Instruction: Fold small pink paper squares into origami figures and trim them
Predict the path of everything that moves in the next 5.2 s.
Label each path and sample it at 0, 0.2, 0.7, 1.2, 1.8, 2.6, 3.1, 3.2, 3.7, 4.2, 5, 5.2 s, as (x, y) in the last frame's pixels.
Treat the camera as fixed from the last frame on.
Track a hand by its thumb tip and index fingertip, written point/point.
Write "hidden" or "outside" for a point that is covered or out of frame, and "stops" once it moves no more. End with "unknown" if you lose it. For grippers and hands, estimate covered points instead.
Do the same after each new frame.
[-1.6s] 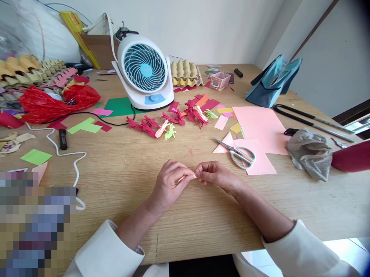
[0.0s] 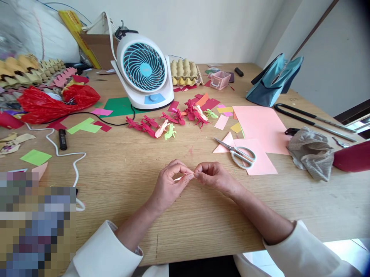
left hand: (193, 174)/(191, 178) (191, 173)/(190, 179) (192, 173)/(193, 175) (193, 174)/(194, 176) (190, 174)/(191, 178) (189, 172)/(189, 176) (190, 173)/(190, 177) (190, 173)/(190, 177) (188, 170)/(190, 172) (187, 167)/(190, 168) (191, 171)/(189, 173) (192, 172)/(190, 171)
right hand: (192, 175)/(197, 180) (191, 175)/(196, 180) (191, 175)/(195, 179) (192, 176)/(196, 180) (193, 176)/(198, 180) (195, 173)/(195, 175) (197, 174)/(196, 178) (197, 174)/(197, 179) (190, 177)/(190, 175) (185, 178)/(192, 182) (190, 172)/(196, 180) (192, 171)/(197, 178)

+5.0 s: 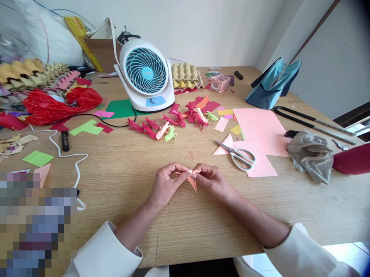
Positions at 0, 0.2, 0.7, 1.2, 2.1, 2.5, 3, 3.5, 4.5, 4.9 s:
small pink origami figure: (191, 177) (192, 175) (192, 174) (196, 189) (190, 170) stops
left hand: (191, 173)/(189, 174) (192, 174)/(191, 173) (191, 176)/(188, 165) (192, 182)/(193, 184) (190, 173)/(190, 171) (191, 173)/(189, 170) (191, 172)/(189, 172) (189, 172)/(190, 170) (191, 173)/(190, 175) (190, 171)/(186, 177)
right hand: (190, 174)/(196, 181) (192, 172)/(197, 180) (195, 172)/(198, 182) (192, 181)/(190, 188) (192, 172)/(194, 175) (192, 173)/(196, 174) (191, 173)/(193, 174) (192, 173)/(192, 175) (193, 176)/(194, 182) (192, 175)/(194, 180)

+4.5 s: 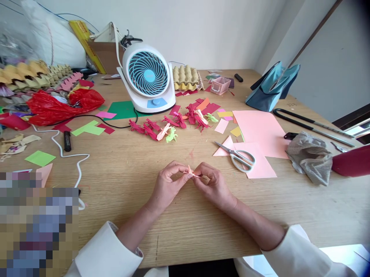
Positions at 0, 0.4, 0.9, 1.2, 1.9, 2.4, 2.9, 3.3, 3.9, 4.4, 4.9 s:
small pink origami figure: (190, 173) (189, 171) (189, 172) (189, 172) (188, 171) (190, 179) (192, 182) (191, 183) (192, 185) stops
left hand: (192, 173)/(191, 175) (191, 172)/(186, 178) (191, 173)/(190, 175) (192, 172)/(190, 170) (192, 173)/(189, 168) (193, 175)/(188, 171) (197, 180)/(190, 174) (196, 180)/(190, 175) (197, 181)/(191, 177) (194, 182)/(188, 181) (193, 179)/(188, 180)
right hand: (193, 177)/(194, 182) (192, 176)/(194, 180) (191, 176)/(194, 178) (191, 179)/(194, 171) (190, 178)/(195, 172) (196, 169)/(192, 166) (194, 171)/(193, 173) (195, 170)/(193, 174) (191, 180)/(195, 178) stops

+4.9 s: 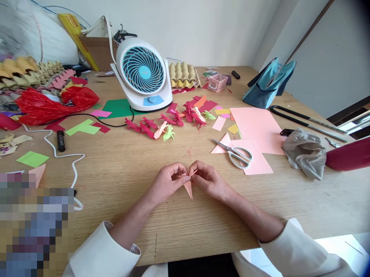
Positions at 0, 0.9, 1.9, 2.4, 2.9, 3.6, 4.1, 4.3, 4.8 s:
small pink origami figure: (187, 184) (185, 181) (188, 176) (188, 176) (189, 176) (189, 178) stops

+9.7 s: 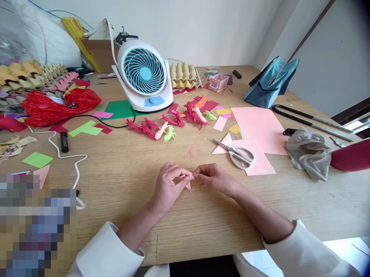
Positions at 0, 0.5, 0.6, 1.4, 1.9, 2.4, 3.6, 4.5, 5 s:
small pink origami figure: (188, 182) (189, 183) (189, 183) (187, 185) (186, 181) (187, 183) (188, 171) (188, 169) (188, 164)
left hand: (192, 175)/(191, 179) (192, 176)/(193, 179) (192, 176)/(192, 180) (188, 175)/(186, 181) (188, 174)/(185, 180) (189, 177)/(185, 181) (185, 165)/(185, 159) (189, 169)/(184, 162) (191, 170)/(190, 167)
right hand: (192, 176)/(196, 182) (191, 176)/(196, 180) (191, 176)/(197, 180) (190, 176)/(195, 177) (192, 175)/(193, 175) (193, 176)/(192, 178) (188, 171)/(191, 178) (187, 173)/(191, 174) (191, 173)/(189, 174)

